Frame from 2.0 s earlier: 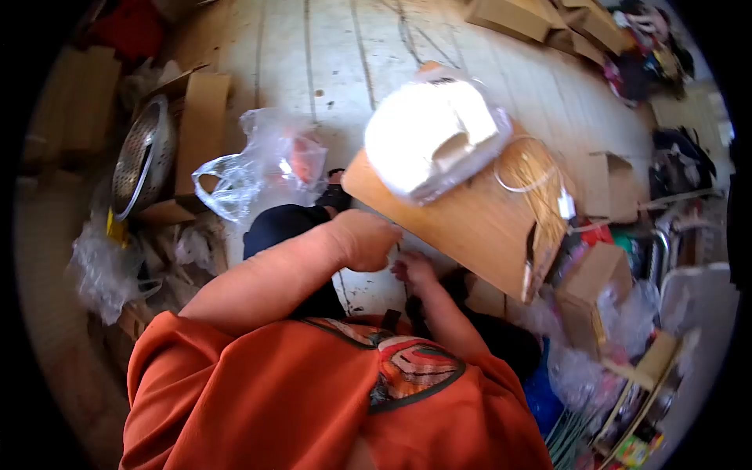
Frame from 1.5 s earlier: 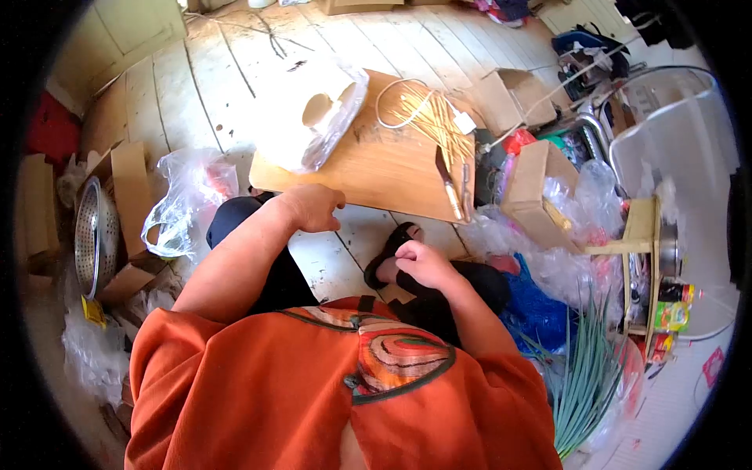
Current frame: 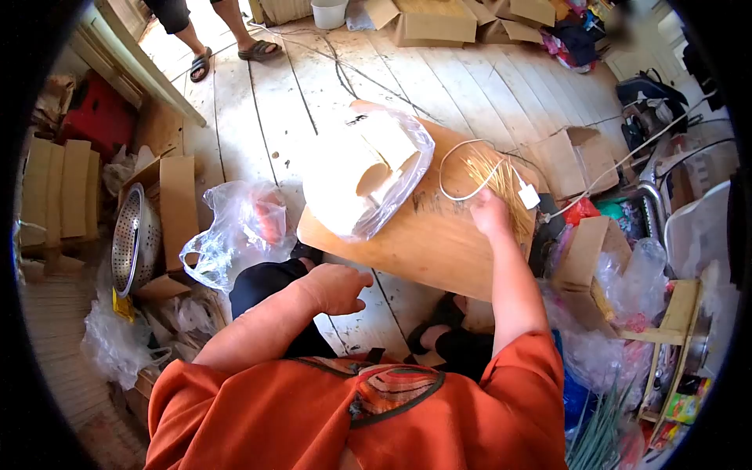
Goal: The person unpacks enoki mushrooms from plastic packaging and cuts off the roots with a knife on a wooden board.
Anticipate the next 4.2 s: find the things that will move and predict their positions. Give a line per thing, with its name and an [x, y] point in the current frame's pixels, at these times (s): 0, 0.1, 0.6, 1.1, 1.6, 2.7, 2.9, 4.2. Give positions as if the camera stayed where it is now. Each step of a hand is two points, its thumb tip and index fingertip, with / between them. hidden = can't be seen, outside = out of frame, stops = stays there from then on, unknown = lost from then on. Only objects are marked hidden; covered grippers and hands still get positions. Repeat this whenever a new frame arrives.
pink plastic basin: hidden hidden outside outside [205, 1] [481, 457] [466, 432] [446, 394]
left hand: [360, 308]/[364, 287] [362, 309]/[366, 287] [357, 324]/[364, 302] [222, 217]/[242, 186] [153, 106]/[162, 109] [424, 368]/[416, 383] [404, 338]/[403, 359] [392, 318]/[391, 334]
right hand: [476, 203]/[480, 191] [475, 223]/[479, 210] [492, 342]/[494, 329] [498, 329]/[499, 317] [498, 329]/[498, 320] [563, 438]/[551, 422] [547, 431]/[530, 421] [501, 376]/[495, 377]

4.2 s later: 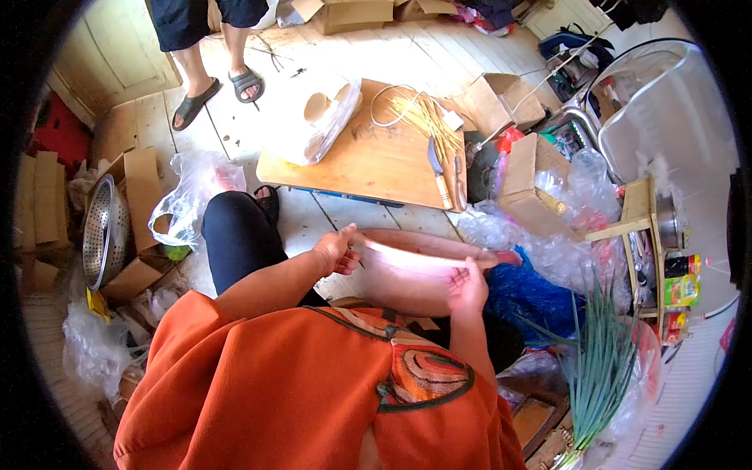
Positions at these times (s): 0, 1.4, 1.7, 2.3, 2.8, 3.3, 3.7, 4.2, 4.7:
pink plastic basin: [421, 270] [419, 34] [357, 59] [360, 74] stops
left hand: [352, 224]/[355, 245] [361, 213]/[358, 217] [332, 196]/[331, 196] [334, 199]/[333, 198] [362, 198]/[358, 204] [372, 208]/[371, 209] [369, 208]/[369, 209] [378, 213]/[376, 213] [371, 203]/[370, 205]
right hand: [470, 257]/[466, 262] [458, 27]/[458, 26] [389, 55]/[387, 59] [385, 84]/[394, 89] [427, 100]/[429, 98] [467, 167]/[466, 177] [460, 152]/[459, 163] [458, 150]/[455, 161] [450, 115]/[459, 105]

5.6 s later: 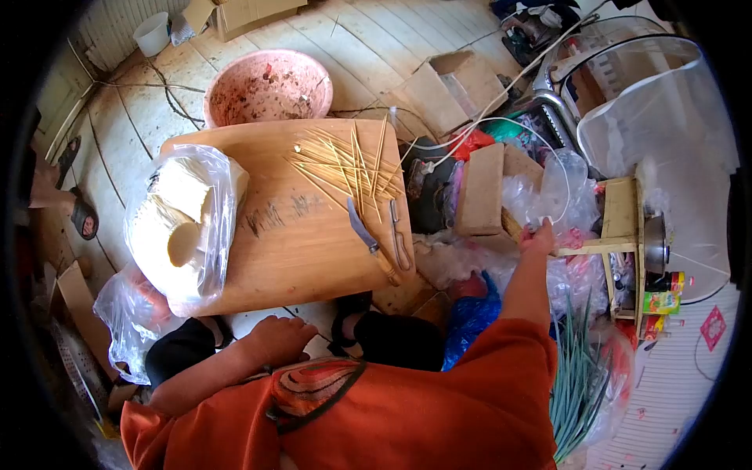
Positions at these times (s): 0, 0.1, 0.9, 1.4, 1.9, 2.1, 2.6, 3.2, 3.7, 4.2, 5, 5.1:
large bundle of bamboo skewers: [349, 164] [349, 164] [349, 164] [349, 164] [338, 161] [336, 164] [346, 162] [365, 163] [361, 161] [398, 118] [401, 153] [417, 150]
left hand: [305, 360]/[308, 335] [308, 359]/[311, 334] [301, 356]/[304, 333] [297, 350]/[298, 333] [298, 354]/[297, 337] [298, 354]/[296, 336] [297, 355]/[293, 339] [292, 354]/[290, 340] [287, 347]/[286, 343] [292, 348]/[291, 344] [304, 353]/[308, 332] [307, 354]/[310, 330]
right hand: [545, 215]/[537, 220] [542, 216]/[535, 219] [423, 186]/[433, 179] [377, 151]/[398, 154] [336, 175]/[362, 151] [332, 198]/[354, 157] [350, 178]/[361, 144] [362, 180]/[372, 168] [360, 178]/[371, 170] [378, 133]/[379, 129] [381, 149]/[381, 154] [398, 143]/[396, 150]

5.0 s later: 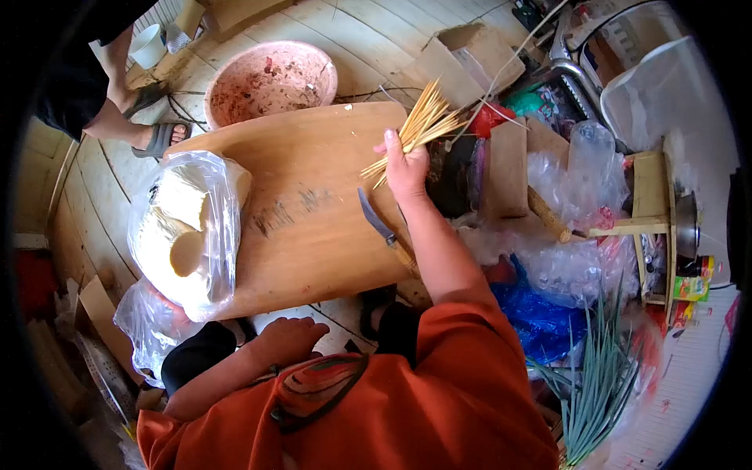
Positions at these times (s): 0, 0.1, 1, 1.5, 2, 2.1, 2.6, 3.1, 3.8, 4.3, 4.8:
large bundle of bamboo skewers: [411, 135] [428, 130] [461, 213] [450, 186] [457, 180] stops
small bunch of bamboo skewers: hidden hidden hidden hidden hidden hidden hidden hidden [352, 110] [350, 118] [350, 129]
left hand: [319, 355]/[323, 332] [323, 356]/[326, 331] [326, 331]/[330, 309] [298, 255]/[302, 242] [300, 227]/[304, 199] [303, 227]/[305, 200] [306, 226]/[304, 198] [303, 230]/[302, 201] stops
right hand: [388, 132]/[389, 138] [406, 125]/[404, 132] [452, 213]/[457, 211] [452, 196]/[462, 185] [431, 143]/[432, 139] [430, 136]/[430, 135] [426, 128]/[424, 126] [397, 120]/[395, 114] [349, 119]/[352, 108] [348, 128]/[354, 124] [362, 141]/[368, 140]

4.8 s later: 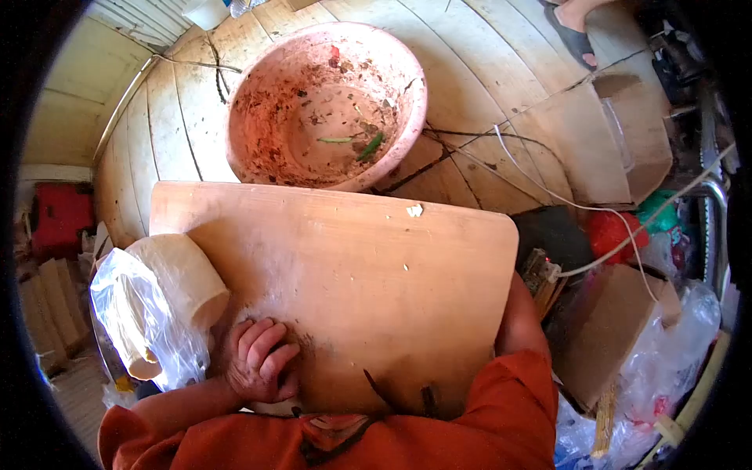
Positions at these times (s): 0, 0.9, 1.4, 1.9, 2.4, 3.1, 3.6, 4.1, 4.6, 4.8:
small bunch of bamboo skewers: [413, 236] outside [175, 445] [177, 447] [179, 456] [194, 459] [196, 454] [200, 459] [191, 446] [195, 452]
left hand: [291, 372]/[293, 349] outside [180, 453]/[193, 448] [178, 447]/[191, 451] [180, 452]/[190, 457] [194, 452]/[207, 452] [195, 453]/[211, 444] outside [187, 451]/[212, 453] [192, 459]/[217, 465]
right hand: [443, 211]/[453, 210] outside [178, 445]/[184, 449] [176, 446]/[182, 445] [174, 461]/[178, 457] outside outside [200, 458]/[210, 459] [187, 458]/[193, 445] [190, 453]/[198, 453]

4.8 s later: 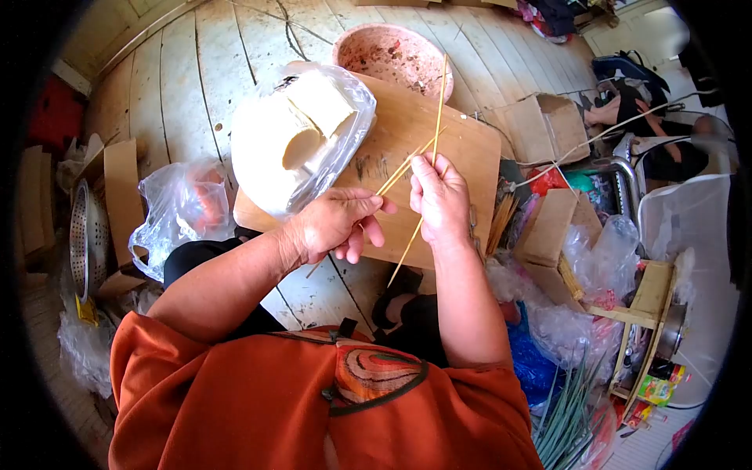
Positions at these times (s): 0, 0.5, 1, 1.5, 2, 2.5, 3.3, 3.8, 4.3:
small bunch of bamboo skewers: [384, 189] [337, 154] [353, 208] [374, 204] [319, 172] [332, 179] [373, 181] [349, 196] [364, 306]
left hand: [377, 200]/[389, 215] [344, 154]/[353, 167] [365, 231]/[379, 215] [373, 211]/[387, 214] [330, 151]/[346, 161] [340, 176]/[353, 189] [371, 205]/[380, 214] [356, 203]/[364, 204] [367, 297]/[385, 302]
right hand: [418, 156]/[415, 165] [384, 180]/[380, 182] [413, 183]/[395, 160] [328, 280]/[328, 268] [361, 275]/[352, 262] [372, 295]/[375, 291] [355, 286]/[360, 281] [378, 295]/[381, 292] [356, 372]/[355, 373]

